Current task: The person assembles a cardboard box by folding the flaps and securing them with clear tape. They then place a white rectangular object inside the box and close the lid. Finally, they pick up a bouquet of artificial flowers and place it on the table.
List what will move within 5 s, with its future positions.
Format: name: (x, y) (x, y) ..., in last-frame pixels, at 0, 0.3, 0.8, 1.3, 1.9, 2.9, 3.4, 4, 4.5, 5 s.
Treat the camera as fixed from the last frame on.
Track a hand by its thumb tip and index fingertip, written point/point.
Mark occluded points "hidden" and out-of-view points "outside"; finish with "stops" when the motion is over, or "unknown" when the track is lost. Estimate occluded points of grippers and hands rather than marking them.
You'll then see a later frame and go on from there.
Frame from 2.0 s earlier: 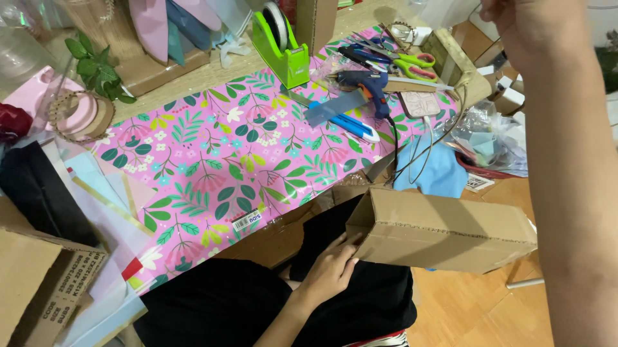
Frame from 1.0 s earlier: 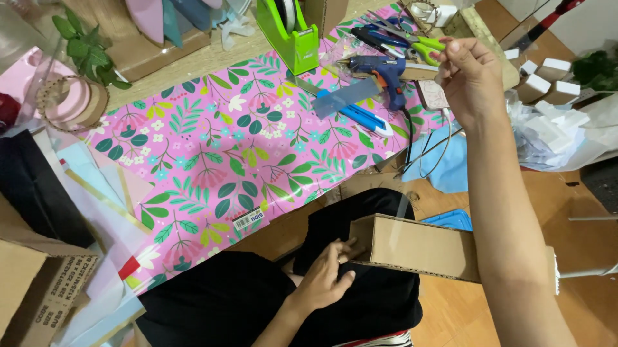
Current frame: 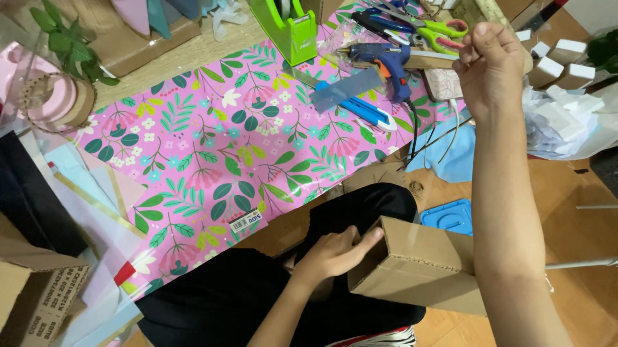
cardboard box with white foam insert: (446, 268) (445, 271) (451, 278) (464, 236) (468, 234) (465, 222) (464, 223) (459, 226) (456, 228) (452, 236)
strip of clear tape: (430, 164) (426, 160) (414, 164) (433, 150) (426, 141) (455, 141) (460, 168) (430, 176) (409, 192) (401, 196)
left hand: (380, 228)/(354, 255) (388, 227)/(358, 251) (376, 227)/(357, 238) (379, 225)/(365, 218) (381, 220)/(392, 211) (393, 220)/(403, 214) (389, 227)/(399, 220) (379, 245)/(388, 238) (378, 251)/(383, 250) (377, 259)/(372, 263)
right hand: (475, 24)/(480, 35) (460, 26)/(465, 32) (452, 24)/(458, 32) (481, 18)/(489, 27) (477, 1)/(478, 13) (521, 17)/(525, 27) (553, 58)/(566, 60) (478, 87)/(483, 89) (440, 108)/(443, 108) (421, 123)/(423, 122)

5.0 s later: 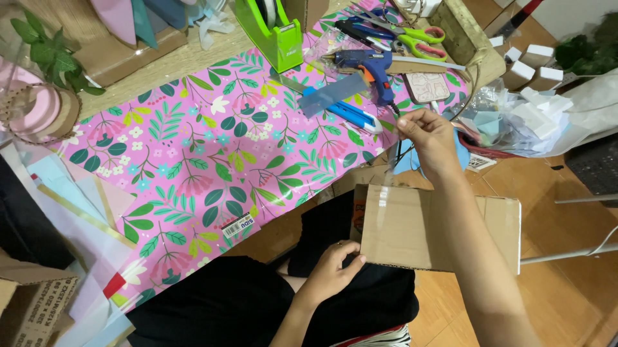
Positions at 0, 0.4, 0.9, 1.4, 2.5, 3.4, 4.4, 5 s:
cardboard box with white foam insert: (435, 229) (433, 232) (423, 234) (420, 238) (447, 233) (437, 275) (443, 217) (433, 215)
strip of clear tape: (384, 193) (380, 198) (388, 200) (392, 196) (417, 206) (393, 248) (400, 234) (388, 223)
left hand: (364, 256)/(359, 260) (361, 263)/(356, 266) (373, 234)/(360, 250) (388, 185)/(367, 220) (410, 227)/(401, 242) (378, 254)/(383, 255) (393, 229)/(389, 249) (388, 246)/(389, 240)
right hand: (400, 121)/(402, 121) (389, 131)/(391, 132) (399, 133)/(401, 132) (407, 134)/(408, 135) (431, 165)/(434, 164) (404, 213)/(406, 218) (406, 227)/(408, 222) (384, 225)/(401, 216)

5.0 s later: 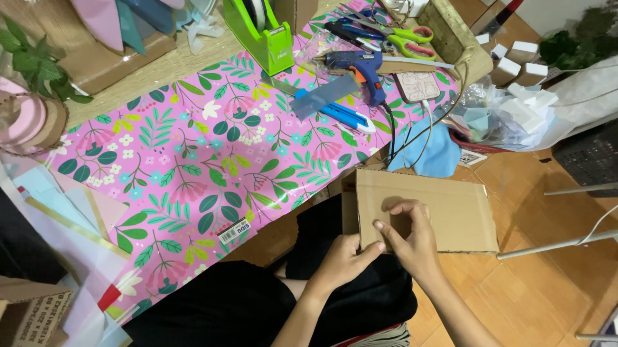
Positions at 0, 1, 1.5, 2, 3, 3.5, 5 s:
cardboard box with white foam insert: (425, 212) (436, 131) (381, 110) (258, 122) (281, 214) (291, 211) (202, 159)
left hand: (382, 244)/(383, 238) (306, 204)/(311, 180) (293, 197)/(310, 187) (253, 199)/(274, 185) (240, 230)/(194, 187) (282, 238)/(211, 190) (259, 84)/(246, 82)
right hand: (377, 223)/(393, 214) (578, 228)/(582, 223) (415, 212)/(412, 94) (327, 139)/(297, 100) (347, 182)/(313, 131) (343, 152)/(310, 147) (274, 21)/(276, 11)

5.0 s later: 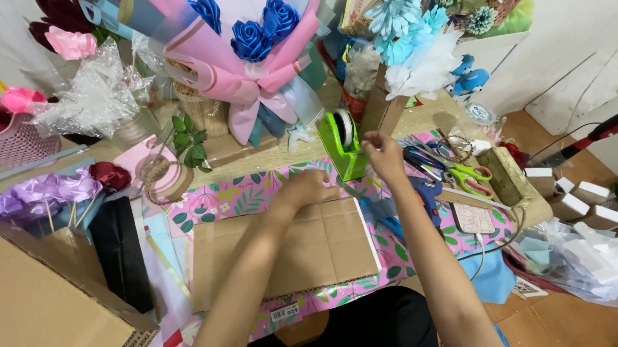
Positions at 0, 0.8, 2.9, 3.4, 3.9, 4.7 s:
cardboard box with white foam insert: (288, 251) (288, 251) (286, 252) (286, 270) (282, 259) (282, 262)
left hand: (338, 193)/(326, 186) (357, 143)/(351, 162) (342, 187)/(337, 194) (366, 204)/(356, 201) (356, 208)/(340, 210) (345, 290)/(350, 235)
right hand: (360, 144)/(363, 136) (580, 298)/(564, 301) unknown

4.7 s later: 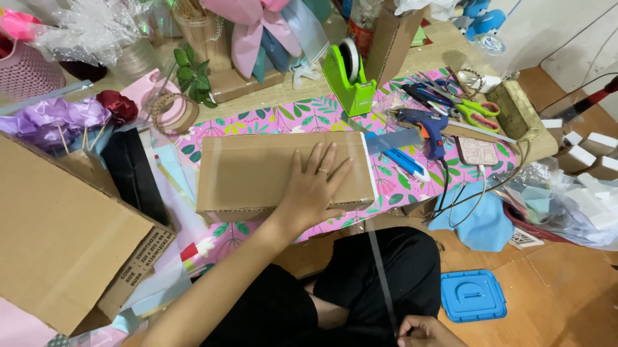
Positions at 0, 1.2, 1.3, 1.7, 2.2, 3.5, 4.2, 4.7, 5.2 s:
cardboard box with white foam insert: (285, 175) (282, 136) (280, 135) (275, 124) (278, 126) (301, 186) (300, 189) (298, 180) (295, 172)
strip of clear tape: (375, 246) (363, 189) (364, 189) (360, 183) (363, 169) (374, 196) (367, 199) (375, 187) (380, 171)
left hand: (346, 215)/(350, 160) (346, 122)/(327, 101) (346, 119)/(326, 102) (338, 107)/(357, 92) (343, 136)/(363, 84) (346, 147)/(345, 138) (366, 228)/(365, 169) (353, 205)/(362, 159) (356, 157)/(362, 135)
right hand: (397, 339)/(403, 341) (363, 253)/(368, 239) (364, 251)/(370, 236) (363, 242)/(368, 227) (369, 240)/(373, 230) (375, 234)/(380, 232) (370, 219)/(377, 215) (375, 216)/(386, 210) (381, 195)/(392, 186)

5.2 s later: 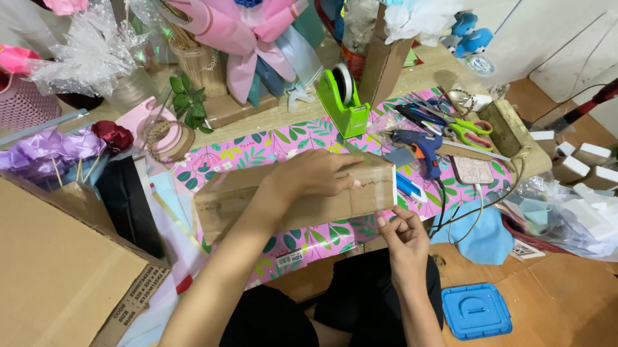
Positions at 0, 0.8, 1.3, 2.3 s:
cardboard box with white foam insert: (295, 198) (293, 174) (292, 171) (299, 147)
strip of clear tape: (380, 195) (373, 167) (370, 165) (371, 160)
left hand: (356, 183)/(362, 160) (347, 145)/(348, 139) (346, 143)/(346, 137) (390, 148)/(380, 93)
right hand: (382, 220)/(393, 209) (375, 181)/(389, 162) (365, 184)/(380, 164) (384, 191)/(381, 184)

